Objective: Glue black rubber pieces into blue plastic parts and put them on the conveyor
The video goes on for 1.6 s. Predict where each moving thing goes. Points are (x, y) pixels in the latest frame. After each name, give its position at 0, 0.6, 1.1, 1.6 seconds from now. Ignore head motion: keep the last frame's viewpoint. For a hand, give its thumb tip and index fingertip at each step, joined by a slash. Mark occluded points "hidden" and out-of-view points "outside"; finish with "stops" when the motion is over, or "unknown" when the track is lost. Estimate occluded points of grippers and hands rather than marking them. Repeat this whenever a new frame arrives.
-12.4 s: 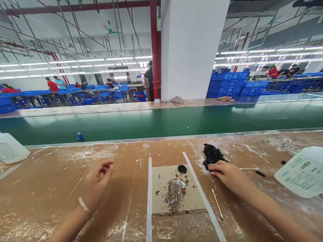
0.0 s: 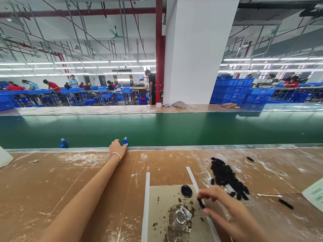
blue plastic part: (125, 141) (124, 141) (145, 207) (159, 236)
black rubber piece: (201, 203) (182, 218) (181, 202) (169, 228)
left hand: (126, 144)/(120, 141) (127, 142)/(126, 142) (150, 206)/(157, 204) outside/(172, 238)
right hand: (208, 207)/(200, 196) (191, 223)/(179, 207) (185, 203)/(180, 186) (176, 238)/(172, 217)

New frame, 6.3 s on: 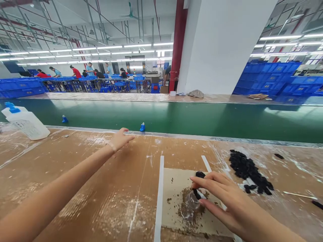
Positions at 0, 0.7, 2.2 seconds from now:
blue plastic part: (142, 127) (147, 132) (186, 220)
black rubber piece: (197, 194) (206, 184) hidden
right hand: (204, 196)/(191, 181) (211, 186)/(204, 165) outside/(191, 223)

